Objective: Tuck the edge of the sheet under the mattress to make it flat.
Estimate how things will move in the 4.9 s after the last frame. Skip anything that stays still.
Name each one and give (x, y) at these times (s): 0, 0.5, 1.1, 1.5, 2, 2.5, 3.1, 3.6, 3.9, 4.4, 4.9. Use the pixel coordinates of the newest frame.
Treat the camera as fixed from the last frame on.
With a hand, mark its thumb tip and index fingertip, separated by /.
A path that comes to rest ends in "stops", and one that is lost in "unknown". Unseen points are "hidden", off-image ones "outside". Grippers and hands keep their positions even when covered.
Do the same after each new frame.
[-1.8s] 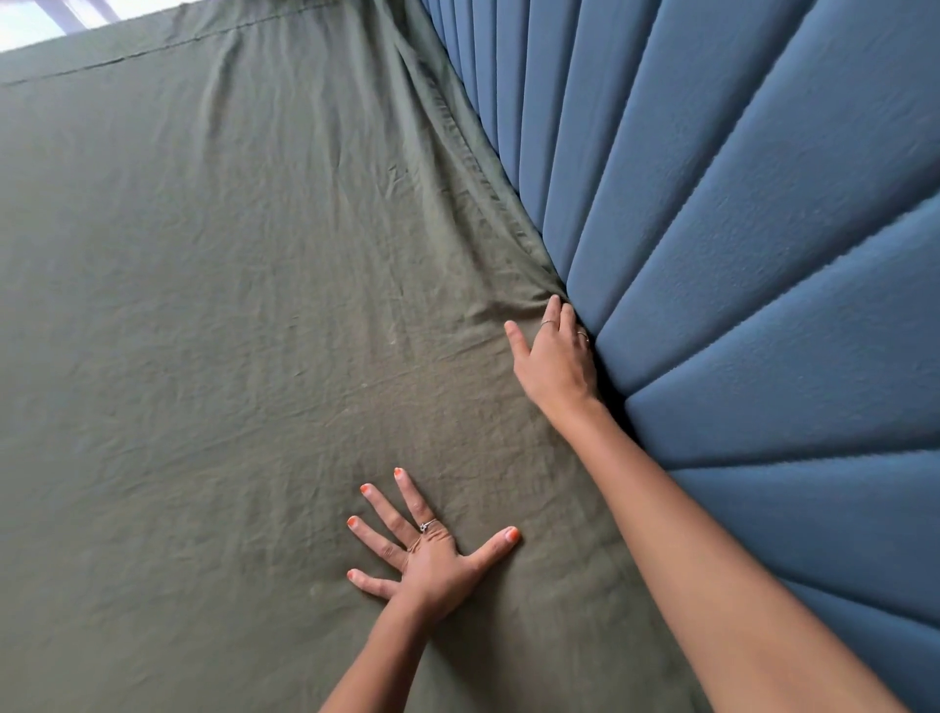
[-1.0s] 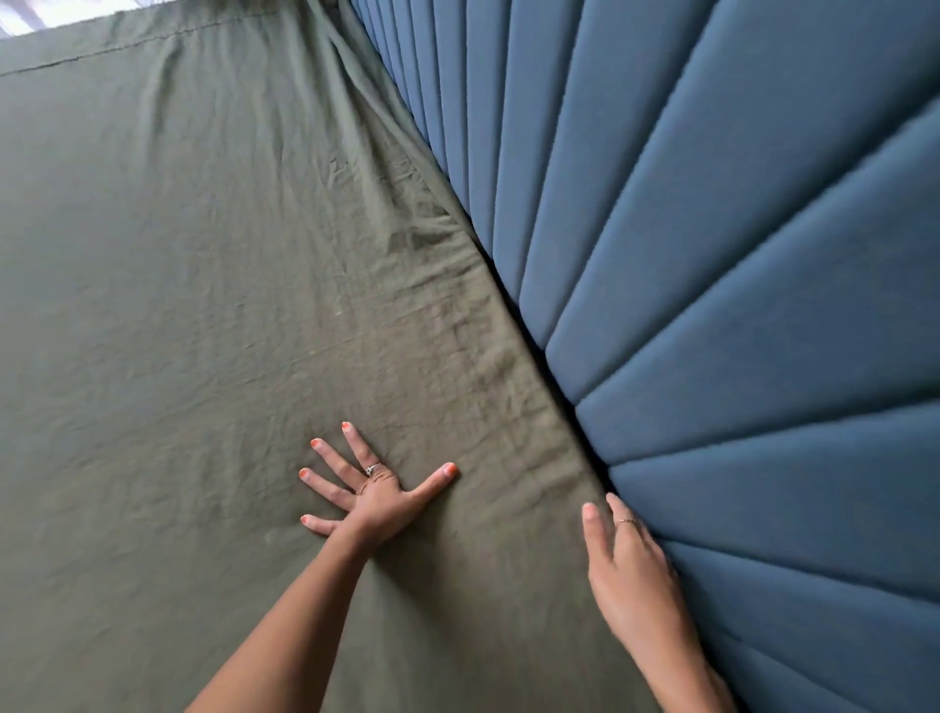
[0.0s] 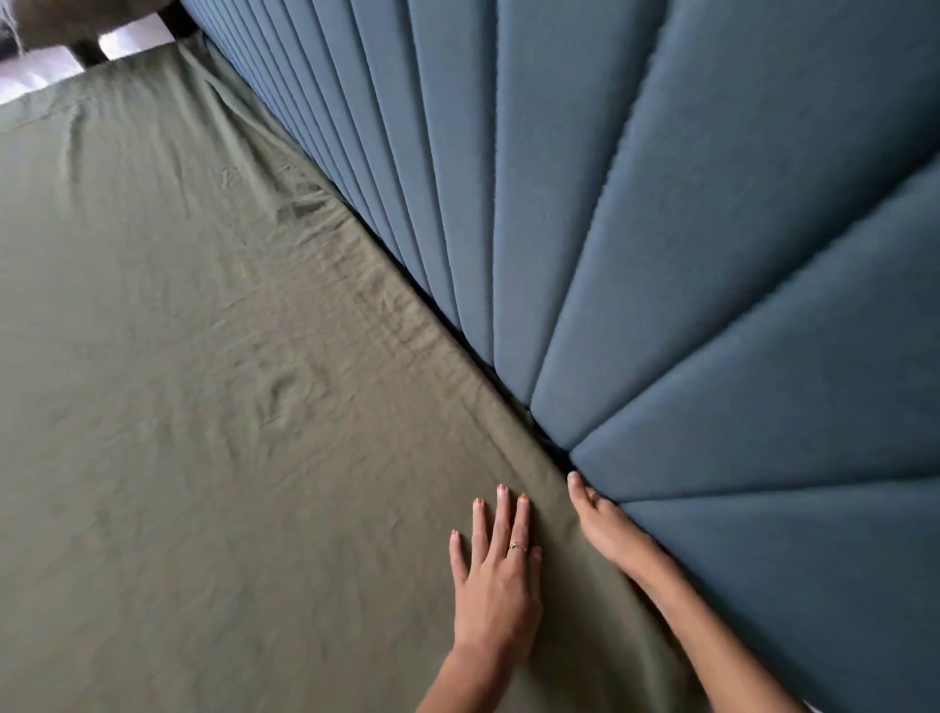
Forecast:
olive green bed sheet: (220, 390) (265, 432) (241, 497) (167, 573) (139, 581) (176, 639) (176, 639) (176, 639) (176, 639) (186, 659) (221, 611)
left hand: (536, 563)/(525, 519) (622, 670)/(621, 609) outside outside outside outside outside outside outside outside outside
right hand: (568, 478)/(569, 478) (699, 668)/(695, 689) outside outside/(716, 693) outside outside outside outside outside/(642, 704) outside outside

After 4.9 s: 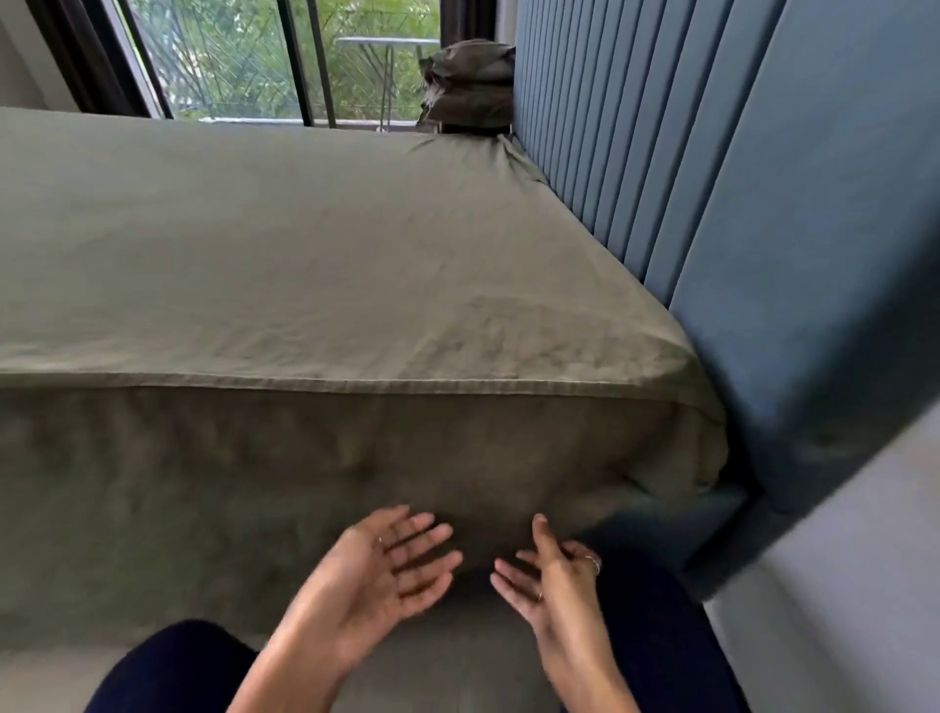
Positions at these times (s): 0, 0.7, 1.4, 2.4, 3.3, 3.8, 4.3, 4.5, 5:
olive green bed sheet: (316, 331) (334, 324) (337, 322) (350, 327) (366, 333) (372, 332) (360, 330) (336, 330) (291, 314)
left hand: (412, 513)/(438, 522) (395, 478)/(408, 494) (410, 521)/(432, 490) (444, 472)/(417, 483) (532, 547)/(547, 521) (523, 517)/(532, 500) (444, 535)/(456, 519) (407, 536)/(422, 523) (274, 542)/(347, 591)
right hand: (535, 519)/(553, 528) (546, 482)/(553, 481) (512, 522)/(539, 493) (505, 453)/(540, 490) (621, 500)/(633, 461) (627, 457)/(631, 449) (677, 371)/(663, 379) (710, 347)/(674, 361) (426, 543)/(418, 543)

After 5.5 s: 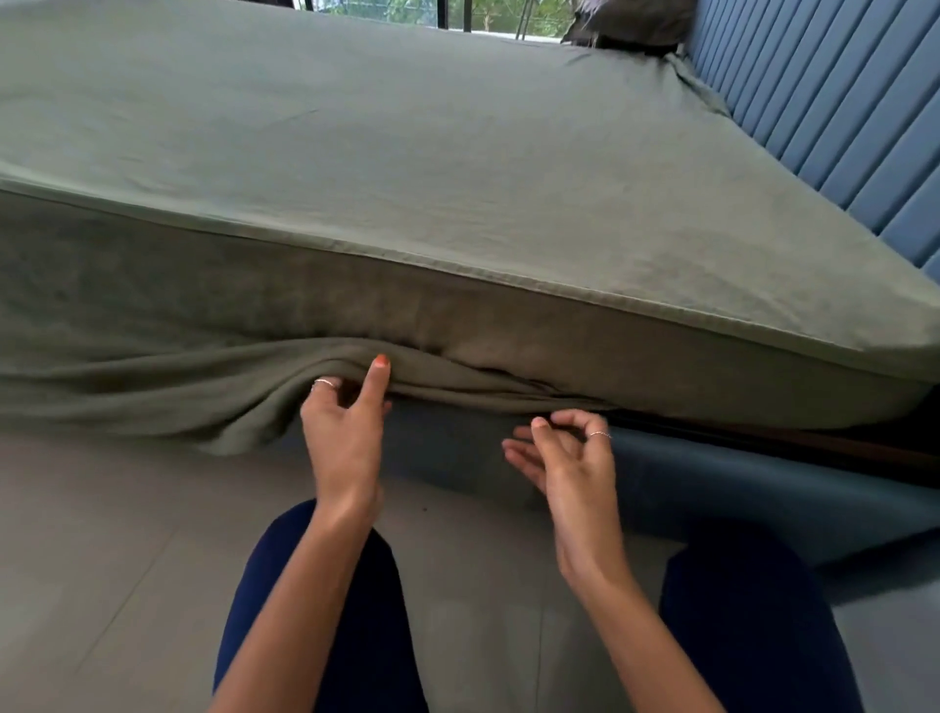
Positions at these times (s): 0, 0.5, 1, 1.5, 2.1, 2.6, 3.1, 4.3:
olive green bed sheet: (426, 206) (438, 215) (428, 209) (418, 211) (419, 214) (383, 218) (372, 209) (314, 204)
left hand: (380, 357)/(378, 377) (395, 367)/(361, 373) (397, 361)/(401, 350) (401, 359)/(402, 329) (387, 362)/(388, 364) (340, 380)/(367, 392) (349, 351)/(366, 336) (215, 301)/(293, 345)
right hand: (537, 422)/(543, 416) (497, 401)/(535, 378) (517, 356)/(523, 350) (555, 365)/(537, 352) (614, 341)/(537, 325) (479, 377)/(449, 373) (499, 343)/(442, 342) (334, 366)/(340, 352)

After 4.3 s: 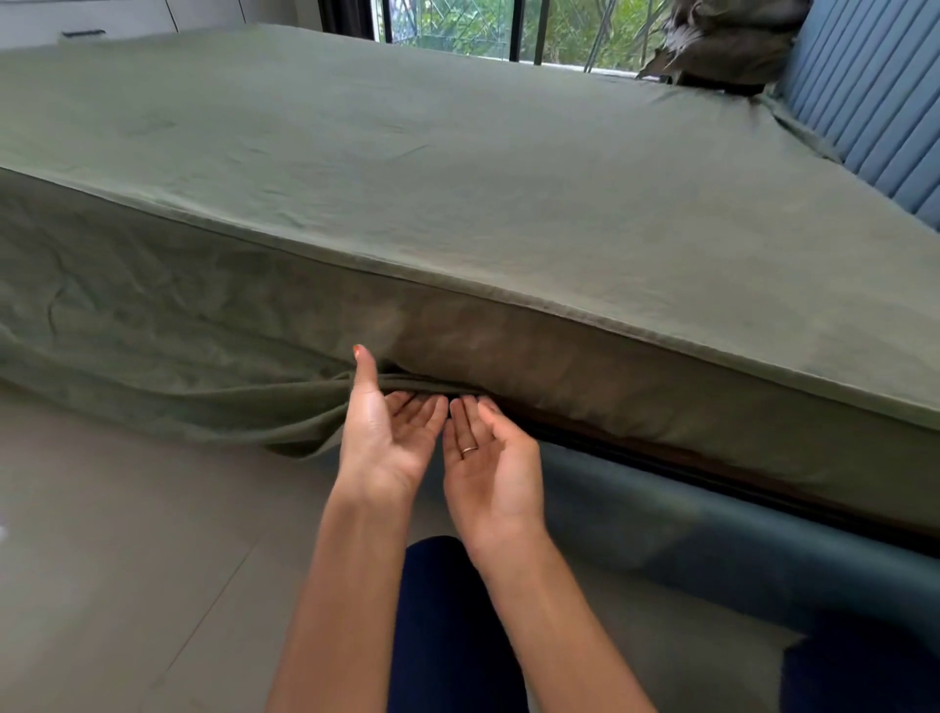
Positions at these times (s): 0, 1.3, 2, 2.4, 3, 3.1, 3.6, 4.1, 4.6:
olive green bed sheet: (463, 250) (426, 236) (403, 222) (346, 208) (360, 244) (357, 249) (298, 261) (327, 245) (340, 241)
left hand: (365, 342)/(418, 384) (348, 364)/(358, 360) (305, 313)/(347, 362) (308, 311)/(347, 359) (310, 316)/(350, 353) (308, 316)/(349, 360) (334, 388)/(338, 328) (335, 403)/(345, 347) (332, 399)/(346, 358)
right hand: (470, 415)/(467, 397) (472, 309)/(469, 275) (435, 324)/(429, 247) (436, 310)/(440, 254) (381, 404)/(364, 351) (381, 405)/(362, 355) (380, 409)/(358, 356) (373, 389)/(363, 349) (362, 389)/(356, 356)

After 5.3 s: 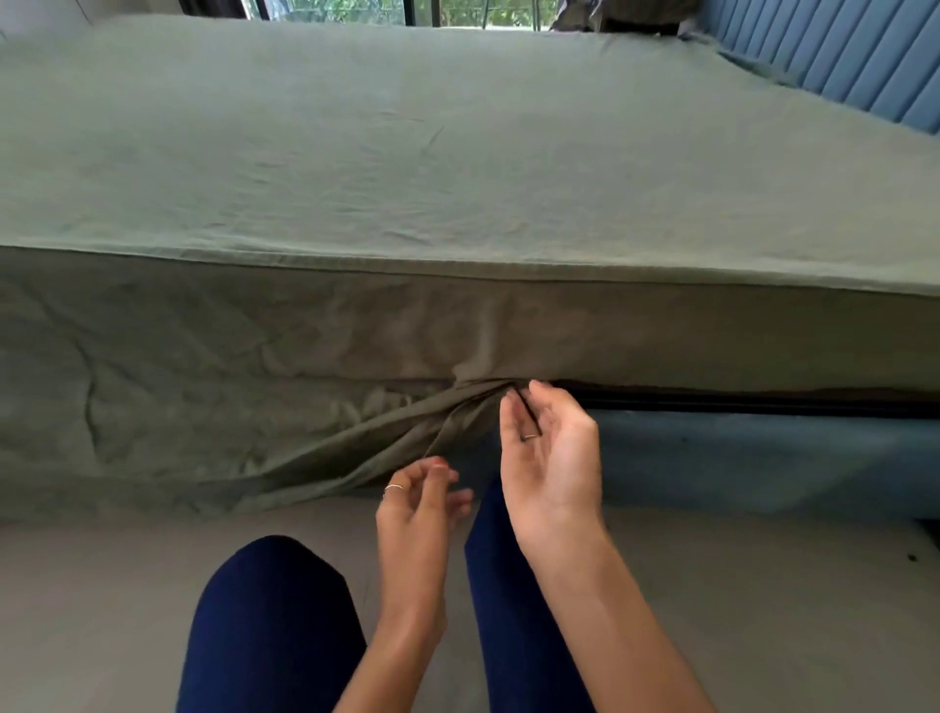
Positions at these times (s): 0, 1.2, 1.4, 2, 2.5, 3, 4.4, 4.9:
olive green bed sheet: (426, 235) (411, 231) (408, 229) (399, 222) (366, 231) (344, 225) (278, 223) (271, 215)
left hand: (440, 464)/(450, 460) (378, 329)/(433, 359) (369, 326)/(435, 357) (398, 314)/(416, 340) (354, 390)/(387, 411) (312, 354)/(374, 376) (293, 438)/(286, 399) (270, 406)/(276, 367)
right hand: (528, 388)/(519, 375) (530, 388)/(527, 367) (528, 373)/(520, 349) (515, 396)/(519, 367) (451, 397)/(455, 373) (473, 324)/(437, 344) (316, 441)/(332, 396) (281, 421)/(321, 369)

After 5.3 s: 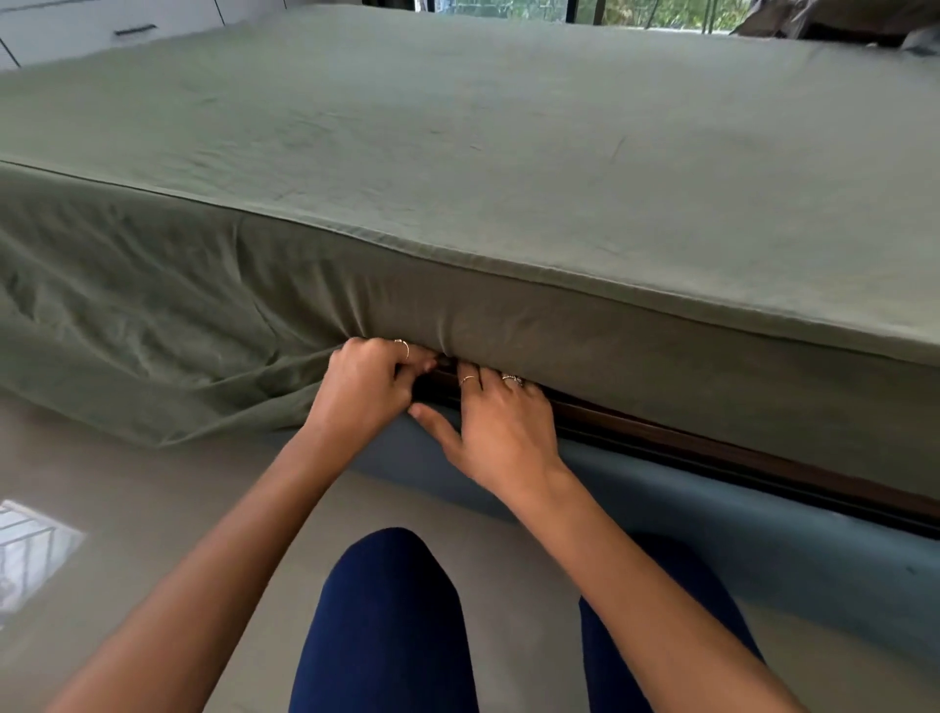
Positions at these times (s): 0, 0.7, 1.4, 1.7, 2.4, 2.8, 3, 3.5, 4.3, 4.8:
olive green bed sheet: (477, 213) (446, 220) (431, 210) (428, 222) (429, 207) (419, 194) (396, 185) (354, 200) (349, 188) (322, 217)
left hand: (418, 355)/(434, 353) (377, 394)/(396, 363) (385, 355)/(382, 350) (366, 384)/(369, 373) (358, 426)/(326, 363) (345, 413)/(333, 347) (332, 375)/(325, 318) (302, 376)/(295, 353) (294, 363)/(307, 340) (239, 390)/(231, 351)
right hand: (421, 400)/(471, 390) (412, 433)/(417, 373) (358, 402)/(401, 358) (358, 399)/(392, 350) (356, 417)/(350, 349) (335, 406)/(345, 333) (311, 380)/(340, 314) (337, 421)/(346, 367) (271, 370)/(321, 321) (296, 390)/(294, 334)

